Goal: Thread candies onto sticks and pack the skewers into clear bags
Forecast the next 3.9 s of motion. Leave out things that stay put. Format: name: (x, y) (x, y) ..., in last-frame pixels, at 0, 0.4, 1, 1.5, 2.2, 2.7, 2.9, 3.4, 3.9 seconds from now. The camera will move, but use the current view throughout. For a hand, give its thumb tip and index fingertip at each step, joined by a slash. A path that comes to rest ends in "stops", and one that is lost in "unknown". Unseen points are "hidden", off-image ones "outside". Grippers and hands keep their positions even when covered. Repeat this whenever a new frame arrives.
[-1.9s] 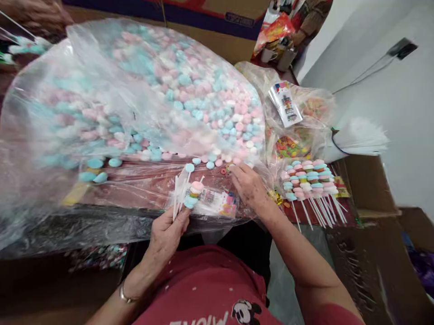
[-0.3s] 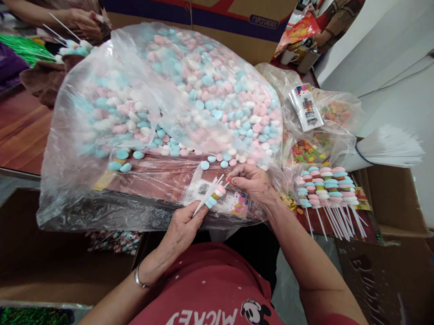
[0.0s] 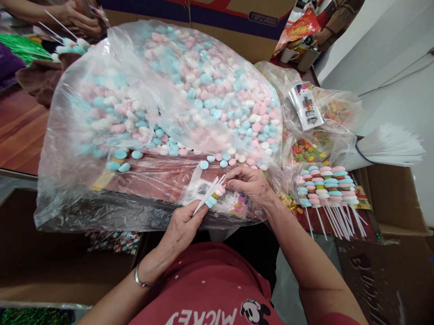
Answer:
marshmallow candy skewer: (214, 199) (211, 200) (195, 196) (189, 192) (190, 193) (193, 193) (200, 193) (204, 192) (206, 191)
bunch of white sticks: (205, 197) (201, 198) (179, 198) (174, 194) (176, 194) (181, 192) (190, 190) (194, 188) (194, 188)
red ring candy: (227, 181) (218, 190) (202, 183) (195, 179) (197, 180) (201, 180) (209, 181) (212, 181) (213, 182)
pair of blue marshmallows: hidden hidden hidden (207, 166) (210, 171) (210, 170) (218, 170) (221, 170) (217, 176)
left hand: (207, 207)/(199, 221) (206, 209)/(198, 224) (191, 207)/(186, 222) (183, 204)/(182, 217) (185, 204)/(182, 219) (187, 204)/(184, 219) (193, 204)/(188, 220) (197, 203)/(191, 219) (198, 204)/(191, 219)
right hand: (226, 184)/(226, 180) (218, 195)/(215, 183) (226, 168)/(221, 165) (210, 169)/(210, 167) (214, 171)/(211, 171) (211, 172)/(206, 169) (218, 169)/(219, 165) (220, 170)/(221, 166) (217, 178)/(212, 170)

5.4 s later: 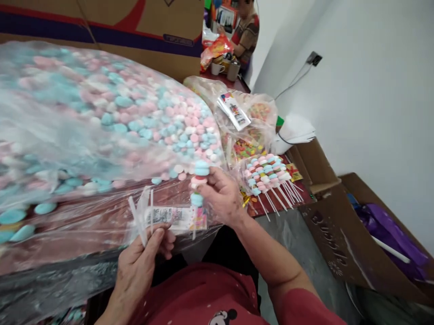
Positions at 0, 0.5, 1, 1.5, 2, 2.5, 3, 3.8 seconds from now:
marshmallow candy skewer: (198, 188) (278, 162) hidden hidden hidden hidden hidden hidden
bunch of white sticks: (142, 219) (144, 214) (131, 212) (117, 216) (92, 230) (71, 243) (65, 230) (21, 253)
pair of blue marshmallows: (201, 168) (277, 153) hidden hidden hidden hidden hidden hidden
handful of pastel marshmallows: hidden hidden hidden hidden hidden hidden (117, 180) (160, 186)
left hand: (163, 229)/(166, 229) (163, 224)/(167, 225) (151, 220)/(158, 223) (135, 226)/(143, 229) (112, 236)/(130, 235) (93, 246)/(112, 244) (95, 232)/(108, 235) (83, 240)/(89, 243)
right hand: (195, 187)/(194, 173) (283, 160)/(279, 157) (240, 166)/(233, 162) (157, 180)/(153, 173) (87, 189)/(75, 185) (61, 196)/(50, 195) (144, 188)/(137, 184) (92, 216)/(94, 212)

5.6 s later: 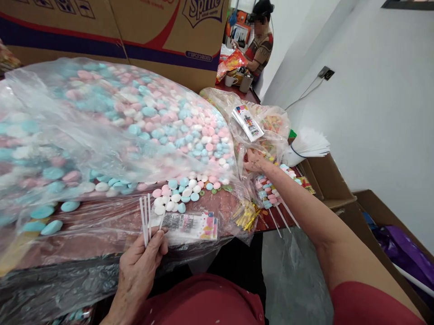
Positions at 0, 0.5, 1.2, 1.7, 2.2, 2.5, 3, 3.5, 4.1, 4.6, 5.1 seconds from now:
bunch of white sticks: (146, 218) (147, 220) (146, 221) (146, 220) (144, 219) (144, 219) (145, 219) (145, 220) (140, 217) (131, 224) (128, 225)
handful of colorful ring candies: hidden hidden (249, 156) (214, 192) (213, 197) stops
left hand: (165, 232)/(165, 230) (164, 232)/(165, 230) (163, 232)/(165, 229) (163, 232)/(165, 230) (162, 232)/(165, 229) (161, 231)/(165, 230) (163, 231)/(165, 230) (163, 232)/(165, 229) (157, 230)/(163, 229) (156, 235)/(158, 237) (151, 236)/(155, 238)

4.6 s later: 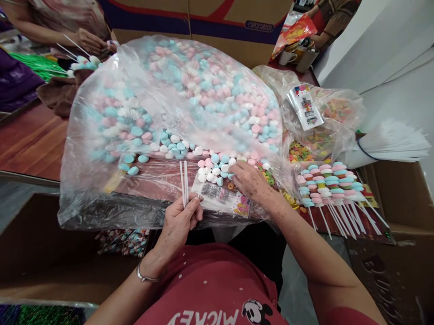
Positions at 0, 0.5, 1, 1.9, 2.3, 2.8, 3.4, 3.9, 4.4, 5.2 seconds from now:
bunch of white sticks: (184, 183) (181, 184) (185, 184) (189, 188) (207, 195) (208, 195) (203, 194) (205, 194) (202, 197) (202, 191)
white skewer stick: hidden hidden hidden (204, 191) (220, 193) (218, 195) (218, 194) (218, 192) (215, 196) (215, 191)
pair of blue marshmallows: hidden (217, 184) (220, 184) (226, 183) (235, 178) (232, 180) (232, 179) (230, 179) (226, 181) (212, 196)
left hand: (202, 197)/(201, 201) (197, 197)/(198, 201) (199, 198)/(200, 201) (199, 202)/(201, 208) (208, 207)/(205, 221) (206, 207)/(209, 214) (205, 207)/(209, 211) (207, 207)/(211, 209) (206, 209)/(211, 209) (208, 205)/(210, 209)
right hand: (234, 176)/(228, 176) (221, 187)/(214, 184) (226, 186)/(218, 186) (231, 185)/(225, 184) (236, 179)/(240, 174) (233, 182)/(233, 176) (235, 179)/(232, 173) (233, 182)/(229, 173) (229, 188)/(219, 178) (229, 196)/(222, 178)

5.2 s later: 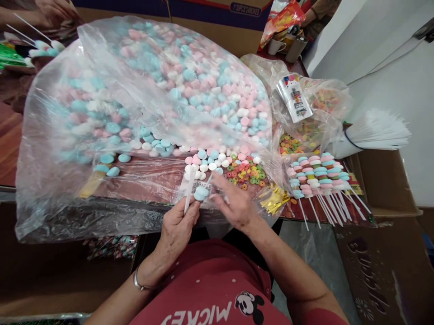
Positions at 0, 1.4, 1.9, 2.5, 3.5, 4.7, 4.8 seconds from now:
bunch of white sticks: (190, 190) (201, 193) (214, 196) (212, 196) (197, 196) (189, 191) (189, 191)
white skewer stick: (204, 189) (211, 191) (222, 196) (220, 195) (209, 195) (204, 189) (203, 190)
pair of blue marshmallows: (201, 193) (208, 194) (220, 199) (217, 198) (206, 197) (201, 193) (200, 194)
yellow ring candy: hidden (235, 183) (238, 183) (242, 181) (305, 162) hidden hidden
left hand: (197, 203)/(200, 207) (202, 205)/(202, 214) (209, 209)/(211, 216) (208, 206)/(207, 218) (200, 207)/(196, 218) (194, 204)/(193, 215) (194, 204)/(194, 215)
right hand: (218, 193)/(210, 175) (235, 184)/(234, 185) (238, 182)/(243, 178) (243, 180)/(245, 176) (305, 165)/(306, 163) (221, 182)/(219, 186) (220, 184)/(218, 186)

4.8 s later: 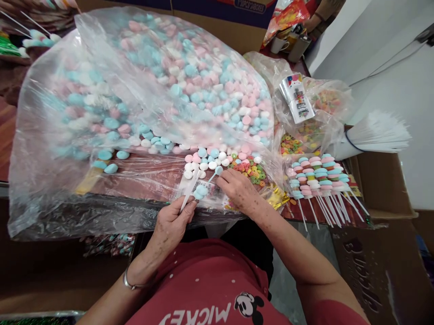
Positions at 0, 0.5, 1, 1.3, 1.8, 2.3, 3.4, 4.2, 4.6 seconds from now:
bunch of white sticks: (189, 190) (193, 191) (203, 192) (205, 192) (202, 192) (187, 189) (180, 188) (181, 188) (200, 195)
white skewer stick: (203, 189) (205, 190) (212, 192) (214, 192) (212, 196) (202, 189) (195, 188) (195, 188) (209, 193)
pair of blue marshmallows: (200, 192) (203, 193) (209, 195) (211, 195) (209, 198) (200, 194) (193, 190) (192, 192) (206, 196)
orange ring candy: hidden hidden (229, 178) (230, 177) (214, 191) (204, 186) (198, 183) (197, 185) (212, 191)
blue and white marshmallow pair: hidden hidden hidden hidden hidden hidden (214, 191) (214, 190) (227, 177)
left hand: (194, 203)/(193, 214) (196, 204)/(196, 213) (200, 206)/(197, 218) (203, 204)/(199, 217) (204, 206)/(203, 218) (195, 204)/(194, 214) (188, 202)/(190, 210) (187, 204)/(187, 214) (198, 207)/(198, 217)
right hand: (221, 183)/(218, 185) (222, 184)/(221, 189) (227, 177)/(229, 177) (230, 176)/(231, 174) (220, 197)/(208, 189) (224, 158)/(219, 159) (222, 197)/(214, 196) (219, 192)/(211, 190) (229, 179)/(230, 172)

